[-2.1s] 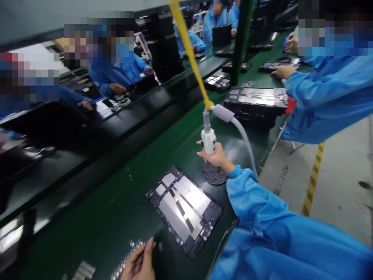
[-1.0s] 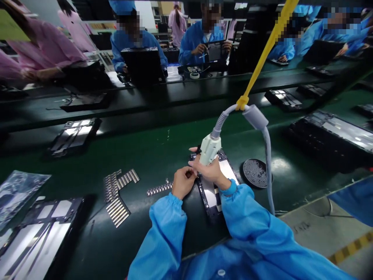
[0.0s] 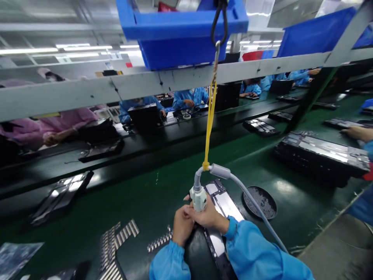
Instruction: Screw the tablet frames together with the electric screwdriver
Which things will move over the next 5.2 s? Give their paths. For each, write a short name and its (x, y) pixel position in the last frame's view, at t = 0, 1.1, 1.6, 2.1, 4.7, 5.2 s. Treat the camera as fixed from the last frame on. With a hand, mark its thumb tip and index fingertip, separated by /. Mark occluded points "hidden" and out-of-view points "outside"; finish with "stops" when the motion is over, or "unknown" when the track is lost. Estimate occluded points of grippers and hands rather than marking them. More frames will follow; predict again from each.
white electric screwdriver: hidden (237, 185) (246, 185) (252, 178) hidden hidden

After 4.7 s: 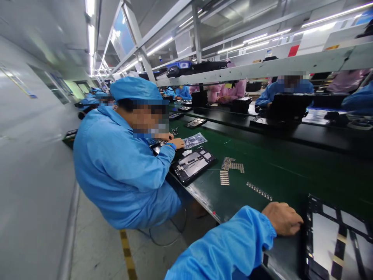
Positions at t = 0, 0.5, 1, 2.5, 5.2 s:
white electric screwdriver: hidden hidden hidden (342, 187) outside
left hand: (300, 225)/(301, 221) (302, 226)/(302, 221) (303, 220)/(307, 221) (297, 206)/(302, 207) unknown

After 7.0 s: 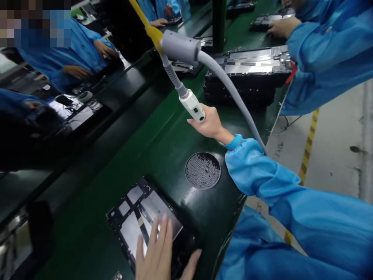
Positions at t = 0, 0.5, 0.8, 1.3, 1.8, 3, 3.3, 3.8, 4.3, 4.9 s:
white electric screwdriver: (193, 107) (194, 112) (196, 113) (197, 116) (200, 116) (185, 117) (187, 117) (187, 117) (178, 141) (175, 148)
black and silver tablet frame: (119, 191) (139, 224) (139, 224) (139, 224) (139, 224) (139, 224) (139, 224) (139, 224) (163, 226) (172, 226)
round black screw tray: (203, 170) (198, 158) (192, 157) (184, 148) (180, 144) (196, 179) stops
right hand: (189, 121)/(191, 114) (190, 119)/(189, 113) (188, 121)/(192, 119) (187, 125)/(188, 118) (186, 125)/(190, 121) (182, 129)/(185, 125) (182, 129)/(186, 125) (183, 129)/(185, 123) (159, 167)/(161, 154) (160, 171)/(161, 160)

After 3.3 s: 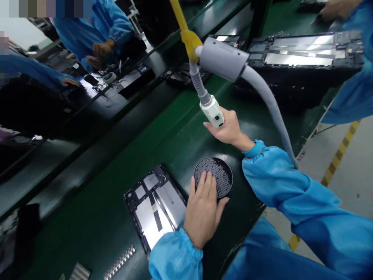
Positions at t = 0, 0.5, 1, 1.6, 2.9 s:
white electric screwdriver: (213, 112) (212, 111) (204, 138) (198, 144) (114, 224)
black and silver tablet frame: (159, 214) (159, 214) (175, 216) (183, 217) (183, 217)
left hand: (226, 199)/(217, 180) (154, 233)/(133, 223) (165, 239)/(145, 233) unknown
right hand: (205, 124)/(210, 120) (206, 124)/(209, 118) (181, 161)/(184, 148) (180, 165)/(182, 153) (101, 260)/(94, 240)

